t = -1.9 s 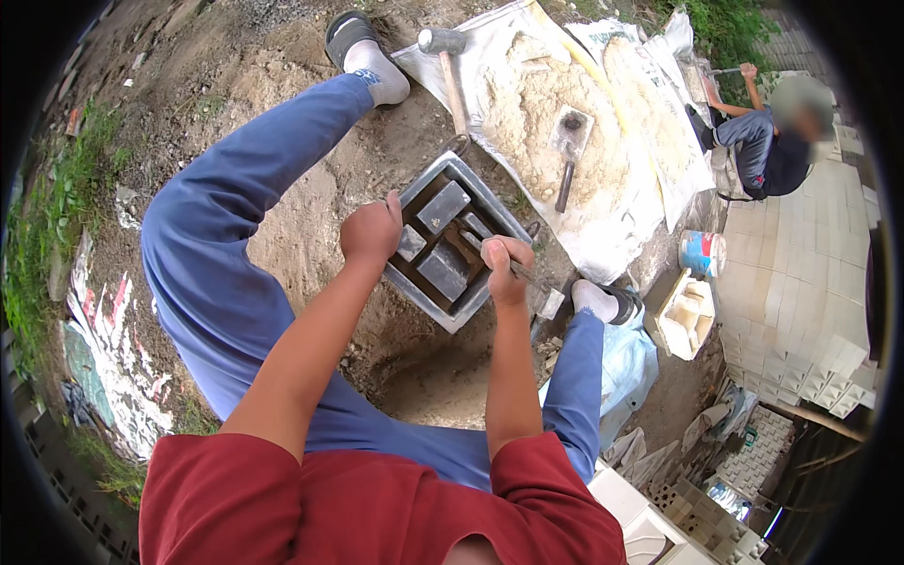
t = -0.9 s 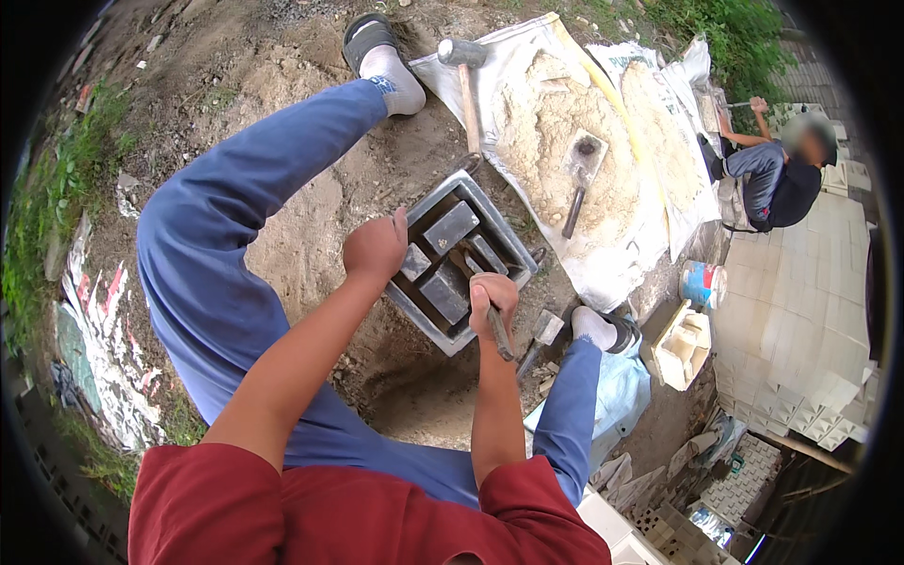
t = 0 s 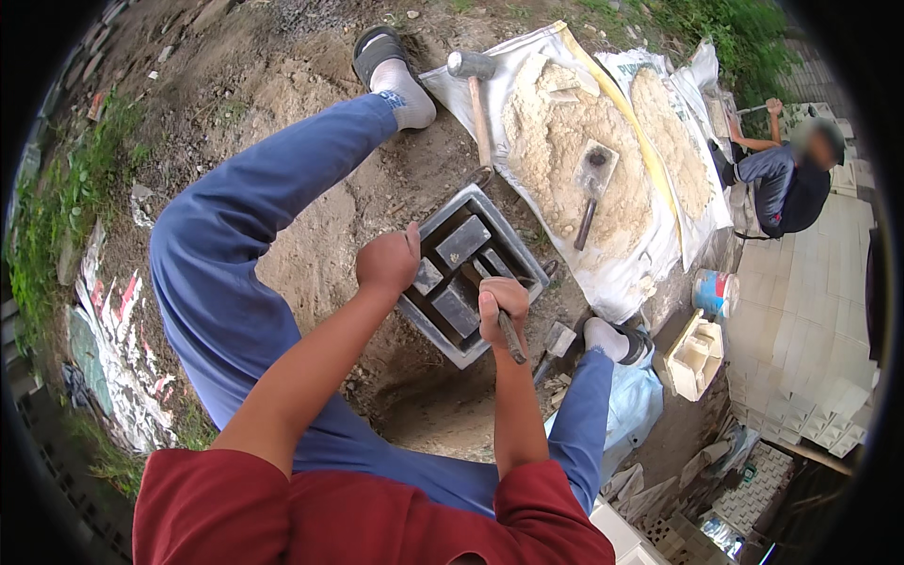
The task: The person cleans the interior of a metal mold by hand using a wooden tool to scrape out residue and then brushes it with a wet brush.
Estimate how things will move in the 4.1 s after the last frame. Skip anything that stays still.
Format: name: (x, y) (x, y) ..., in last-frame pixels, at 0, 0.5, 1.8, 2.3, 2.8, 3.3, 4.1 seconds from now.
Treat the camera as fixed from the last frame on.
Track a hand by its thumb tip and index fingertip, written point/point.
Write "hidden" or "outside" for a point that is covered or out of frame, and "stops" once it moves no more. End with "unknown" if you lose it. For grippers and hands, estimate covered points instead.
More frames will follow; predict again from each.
metal tamping rod with flat tip: (501, 314) (487, 327) (520, 291) (522, 300) (554, 305) (544, 293) (537, 296)
right hand: (482, 292)/(491, 305) (471, 304)/(484, 319) (516, 272)/(508, 288) (518, 304)/(519, 312) (624, 346)/(573, 333) (611, 316)/(564, 313) (571, 329)/(544, 311)

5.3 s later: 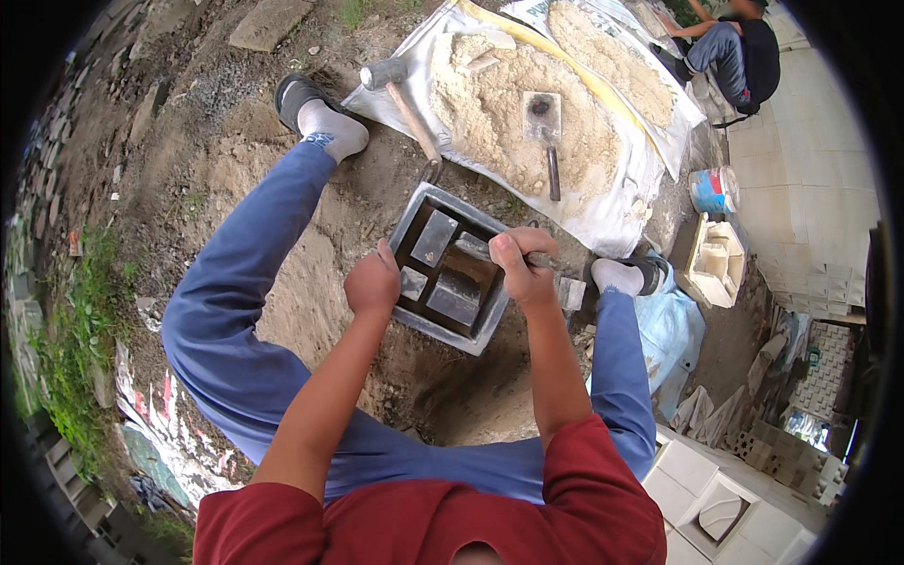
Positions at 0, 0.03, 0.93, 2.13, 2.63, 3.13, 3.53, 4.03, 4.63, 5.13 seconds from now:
metal tamping rod with flat tip: (514, 254) (527, 259) (504, 272) (535, 275) (526, 267) (523, 263) (510, 261) (506, 258) stops
right hand: (495, 237)/(505, 262) (503, 241)/(513, 266) (486, 259)/(503, 281) (513, 249)/(517, 279) (506, 242)/(510, 271) (499, 238)/(504, 264) (496, 236)/(501, 263) (489, 229)/(493, 259) (493, 227)/(492, 260) (496, 234)/(496, 263)

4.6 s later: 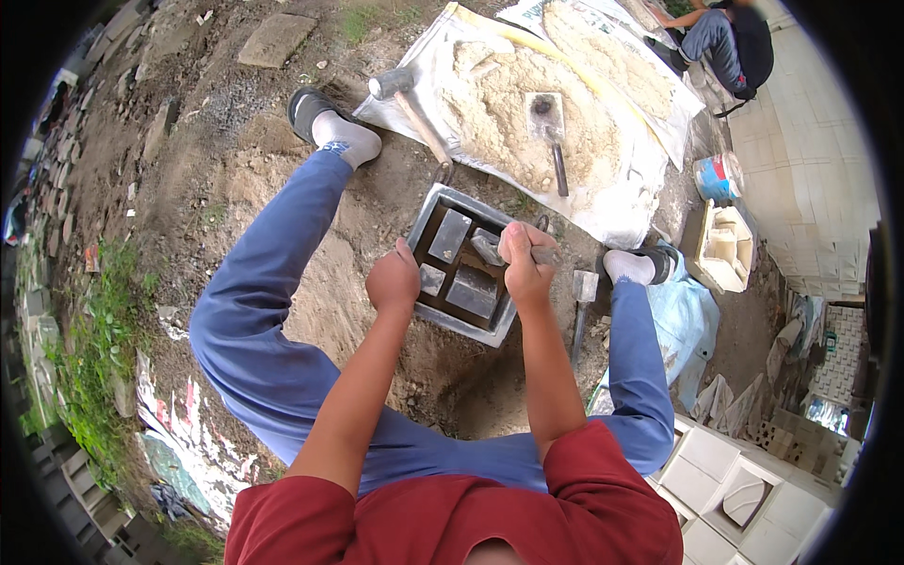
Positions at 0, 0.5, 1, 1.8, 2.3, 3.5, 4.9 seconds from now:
metal tamping rod with flat tip: (514, 250) (517, 250) (518, 250) (529, 249) (525, 247) (514, 244) (500, 219)
right hand: (505, 218)/(507, 250) (509, 225)/(511, 253) (516, 227)/(517, 257) (528, 230)/(526, 258) (527, 228)/(524, 256) (509, 214)/(505, 242) (474, 190)/(491, 226)

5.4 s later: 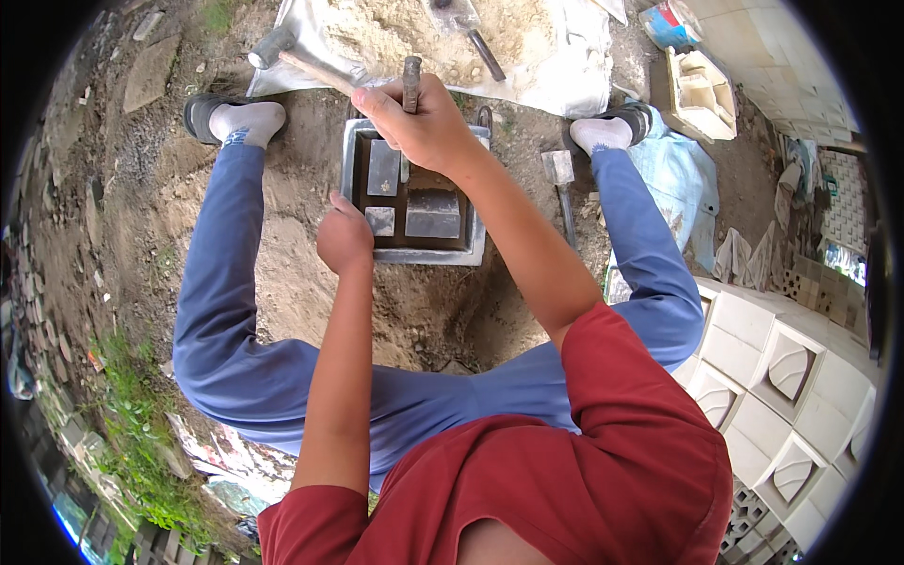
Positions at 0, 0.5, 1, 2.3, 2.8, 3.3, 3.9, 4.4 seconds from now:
metal tamping rod with flat tip: (408, 116) (412, 143) (419, 161) (412, 157) (423, 160) (408, 125) (400, 154) (388, 146)
right hand: (358, 103)/(397, 139) (365, 122)/(403, 158) (379, 139)/(409, 172) (378, 142)/(405, 173) (381, 135)/(407, 173) (373, 105)/(401, 141) (368, 135)/(395, 166) (354, 132)/(388, 163)

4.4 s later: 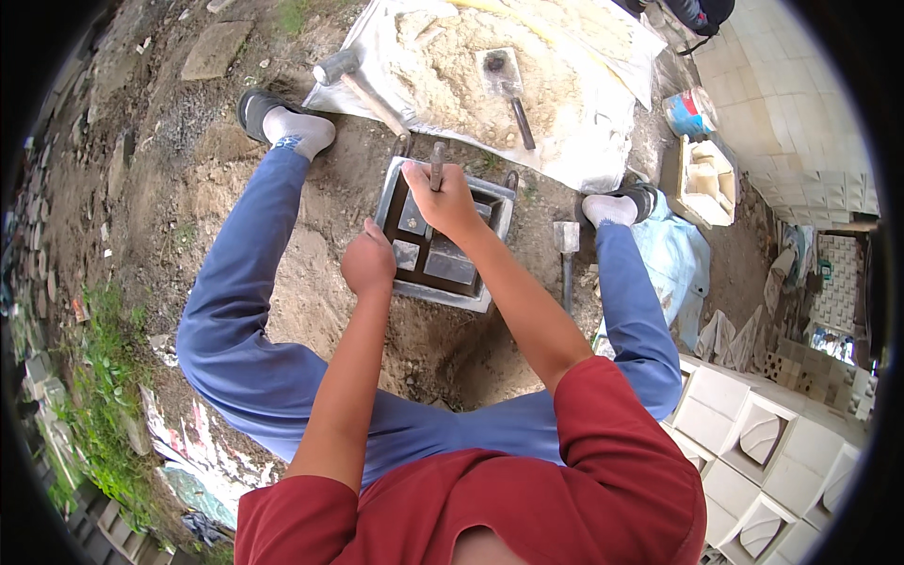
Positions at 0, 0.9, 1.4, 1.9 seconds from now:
metal tamping rod with flat tip: (434, 186) (462, 194) (454, 213) (611, 321)
left hand: (370, 221)/(376, 248) (374, 219)/(378, 246) (376, 218)/(380, 245) (420, 241)/(403, 202)
right hand: (408, 166)/(429, 201) (430, 169)/(440, 208) (439, 179)/(448, 215) (632, 312)/(607, 335)

